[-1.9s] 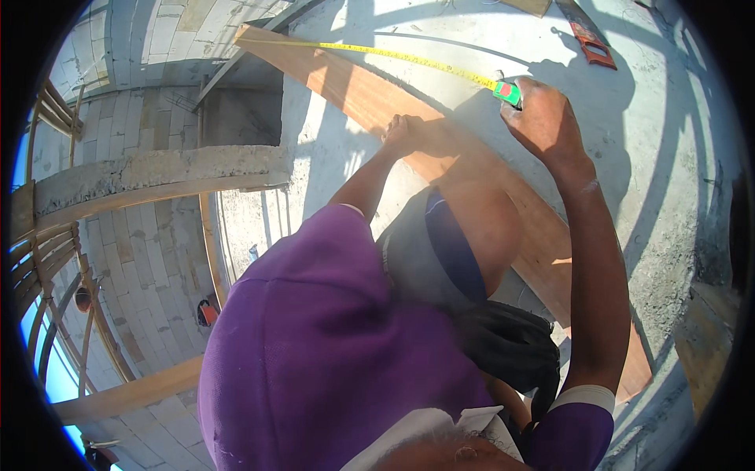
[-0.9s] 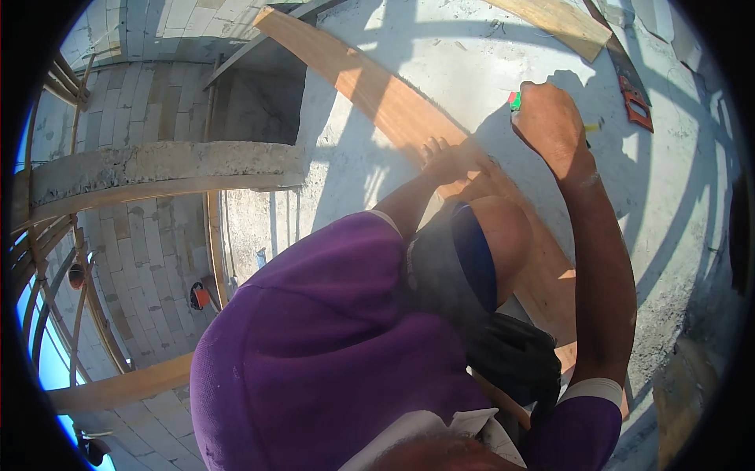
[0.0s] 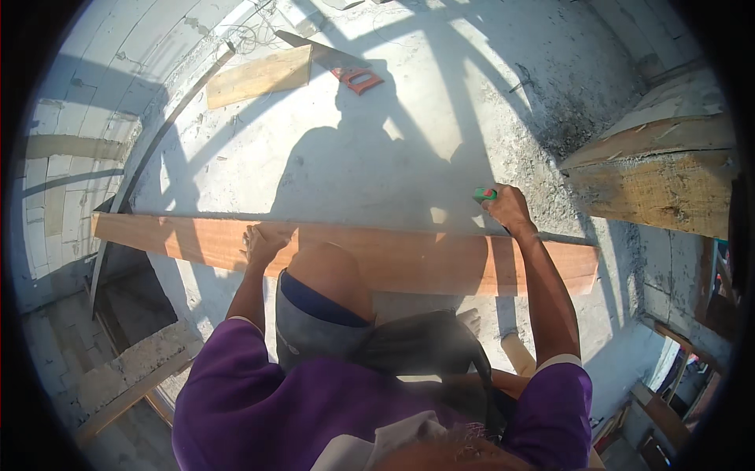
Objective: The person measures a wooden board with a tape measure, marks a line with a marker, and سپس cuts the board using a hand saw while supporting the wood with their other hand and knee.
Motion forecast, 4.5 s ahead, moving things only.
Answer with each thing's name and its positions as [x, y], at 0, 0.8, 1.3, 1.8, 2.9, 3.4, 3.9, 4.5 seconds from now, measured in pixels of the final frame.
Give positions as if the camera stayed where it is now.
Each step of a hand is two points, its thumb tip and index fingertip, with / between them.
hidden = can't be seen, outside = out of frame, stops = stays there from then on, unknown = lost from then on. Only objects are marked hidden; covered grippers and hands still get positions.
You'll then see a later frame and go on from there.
green tape measure: [485, 195] [446, 192] [483, 193] [503, 154] hidden hidden [542, 140] [542, 140]
hand saw with red handle: [334, 61] [334, 61] [334, 61] [334, 61] [331, 58] [348, 74] [393, 109] [479, 153]
left hand: [289, 238]/[258, 224] [307, 203]/[283, 192] [347, 163]/[323, 145] [353, 164]/[329, 147] unknown
right hand: [484, 199]/[490, 193] [447, 203]/[449, 207] [483, 196]/[488, 194] [506, 156]/[509, 154] [368, 99]/[361, 84] [383, 109]/[381, 100] [427, 144]/[435, 128] [479, 206]/[486, 195]

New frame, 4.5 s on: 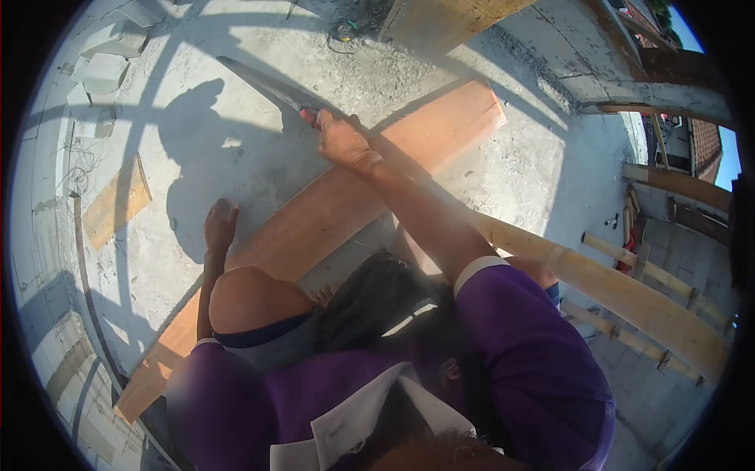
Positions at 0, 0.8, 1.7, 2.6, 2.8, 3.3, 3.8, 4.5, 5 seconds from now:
long reddish wooden board: [301, 230] [319, 218] [278, 220] [224, 251] [226, 251] [268, 206] [280, 214] [255, 246] [235, 265]
hand saw with red handle: [281, 94] [352, 47] [378, 27] [290, 52] outside hidden hidden [286, 63] [286, 63]
left hand: [236, 206]/[221, 200] [303, 214]/[281, 219] [246, 236]/[224, 248] [250, 220]/[232, 225] [250, 222]/[234, 226] [239, 223]/[227, 226] [241, 226]/[227, 232] [210, 321]/[219, 313] [210, 325]/[215, 314]
right hand: [322, 134]/[322, 119] [431, 79]/[434, 65] [457, 75]/[457, 64] [362, 34]/[361, 30] outside [319, 44]/[309, 36] [302, 119]/[307, 105] [283, 176]/[304, 160] [279, 169]/[305, 153]

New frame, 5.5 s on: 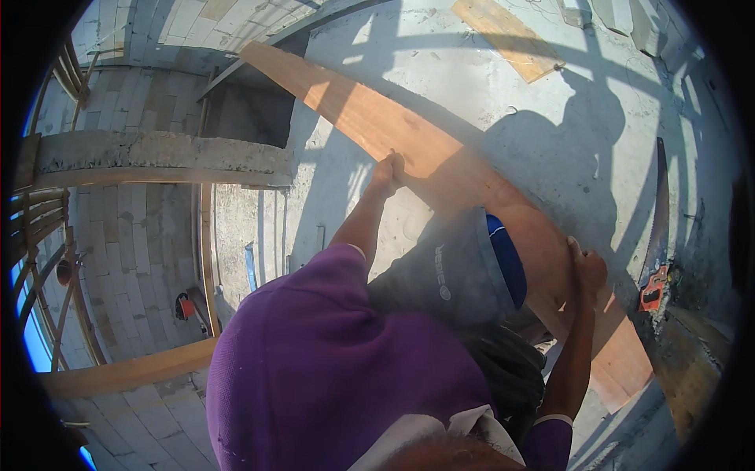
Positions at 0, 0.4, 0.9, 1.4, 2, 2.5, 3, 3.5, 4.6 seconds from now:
long reddish wooden board: [454, 177] [470, 188] [499, 177] [538, 138] [538, 100] [535, 91] [541, 100] [528, 96] [528, 96]
left hand: [390, 150]/[400, 157] [354, 128]/[364, 136] [412, 144]/[429, 149] [466, 111]/[477, 112] [494, 84]/[500, 85] [503, 83]/[508, 82] [506, 86]/[511, 94] [473, 177]/[460, 139] [436, 28]/[441, 20]
right hand: [570, 238]/[581, 260] [533, 194]/[547, 213] [510, 141]/[525, 148] [722, 305]/[721, 307] [604, 365]/[598, 367] [596, 356]/[590, 361] [593, 358]/[588, 362] [609, 371]/[603, 368] [678, 200]/[683, 205]

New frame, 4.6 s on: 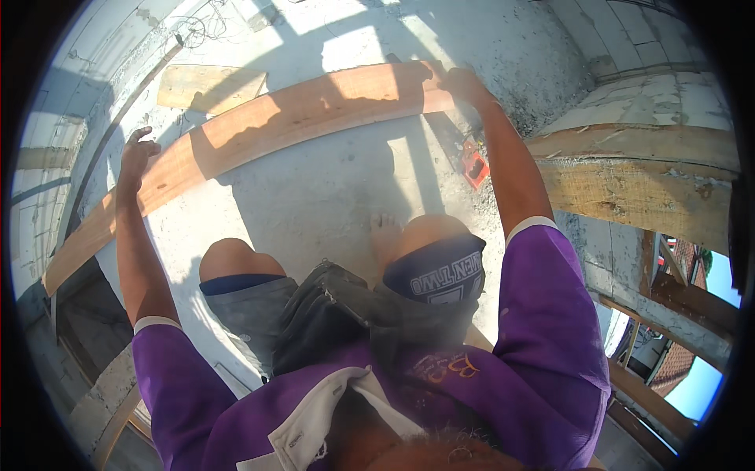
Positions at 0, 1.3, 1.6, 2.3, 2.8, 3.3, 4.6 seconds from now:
long reddish wooden board: [265, 124] [265, 124] [265, 124] [264, 134] [278, 126] [285, 117] [251, 128]
right hand: [437, 88]/[446, 85] [622, 12]/[629, 13] [631, 64]/[635, 74] [476, 78]/[477, 81] [445, 113]/[463, 122] [446, 132]/[457, 136] [287, 10]/outside

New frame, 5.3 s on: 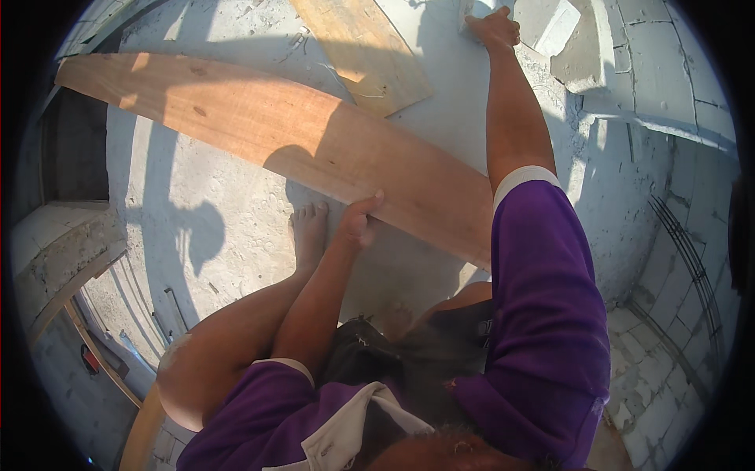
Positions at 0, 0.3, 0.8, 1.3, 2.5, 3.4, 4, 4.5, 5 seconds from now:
long reddish wooden board: [330, 147] [352, 153] [370, 149] [415, 117] [461, 99] [437, 94] [425, 92] [415, 83] [422, 83]
hand saw with red handle: [515, 333] [515, 333] [515, 333] [515, 333] [526, 294] [551, 322] [606, 384] [625, 371] [640, 416]
small white concrete block: [478, 16] [475, 89] hidden hidden [469, 180] stops
left hand: [381, 191]/[385, 182] [377, 188]/[381, 182] [378, 171]/[383, 159] [402, 133]/[405, 121] [463, 139]/[452, 85] unknown
right hand: [467, 22]/[493, 30] [471, 103]/[509, 86] [450, 57]/[470, 47] [618, 188]/[640, 195] [510, 305]/[514, 303] [525, 344]/[524, 340] [572, 406]/[572, 401] [596, 381]/[586, 367] [602, 353]/[593, 345]

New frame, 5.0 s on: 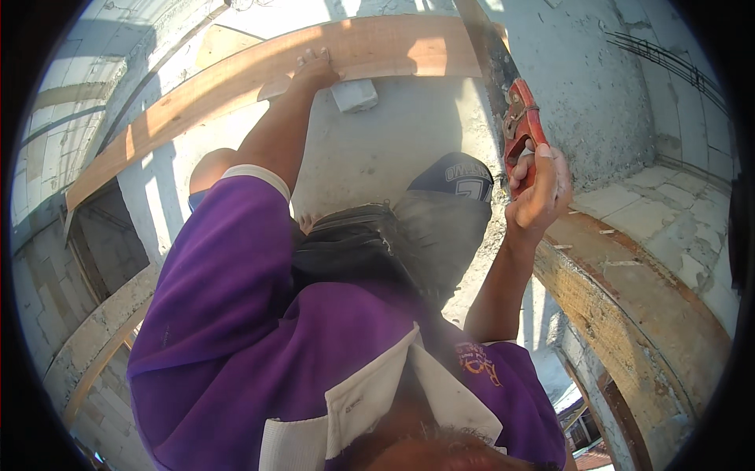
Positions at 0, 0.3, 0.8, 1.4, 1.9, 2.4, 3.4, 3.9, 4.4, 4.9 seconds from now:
long reddish wooden board: [295, 59] [296, 56] [309, 58] [289, 54] [300, 53] [295, 56] [269, 56] [269, 51] [263, 48] [284, 59]
hand saw with red handle: [501, 77] [512, 87] [495, 141] [480, 122] [419, 105] [405, 97] [397, 95] [397, 92] [399, 92] [405, 95]
left hand: [342, 75]/[324, 48] [343, 75]/[325, 47] [344, 50]/[329, 44] [381, 13]/[377, 11] [385, 14]/[380, 13] [386, 14]/[380, 14] [376, 9]/[373, 10] [374, 9]/[381, 8] [375, 7]/[371, 8] [382, 16]/[375, 21]
right hand: [545, 145]/[528, 144] [542, 149]/[534, 150] [535, 221]/[537, 205] [532, 187]/[534, 169] [426, 159]/[438, 146] [413, 152]/[418, 139] [389, 153]/[406, 141] [387, 151]/[406, 140] [391, 151]/[395, 151] [408, 151]/[419, 138]

